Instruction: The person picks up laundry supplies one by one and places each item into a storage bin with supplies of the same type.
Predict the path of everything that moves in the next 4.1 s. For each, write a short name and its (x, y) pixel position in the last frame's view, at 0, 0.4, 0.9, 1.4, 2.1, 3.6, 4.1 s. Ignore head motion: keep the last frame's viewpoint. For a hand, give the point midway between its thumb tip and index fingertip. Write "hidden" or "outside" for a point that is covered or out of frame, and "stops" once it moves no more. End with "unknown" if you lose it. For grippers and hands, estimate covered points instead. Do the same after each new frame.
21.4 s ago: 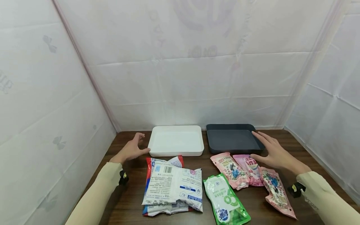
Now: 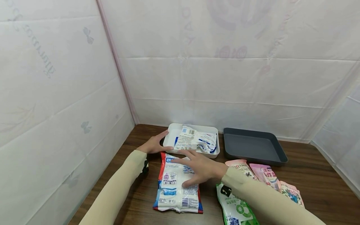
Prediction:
right hand: (172, 174) (168, 184) (168, 189) (167, 189) (167, 190) (168, 188) (171, 184)

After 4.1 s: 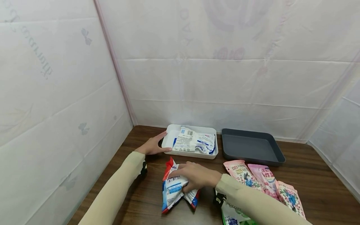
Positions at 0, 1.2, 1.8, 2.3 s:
detergent bag with red and blue edges: (179, 184) (181, 183) (186, 180) (189, 170)
right hand: (170, 186) (174, 185) (178, 181) (182, 173)

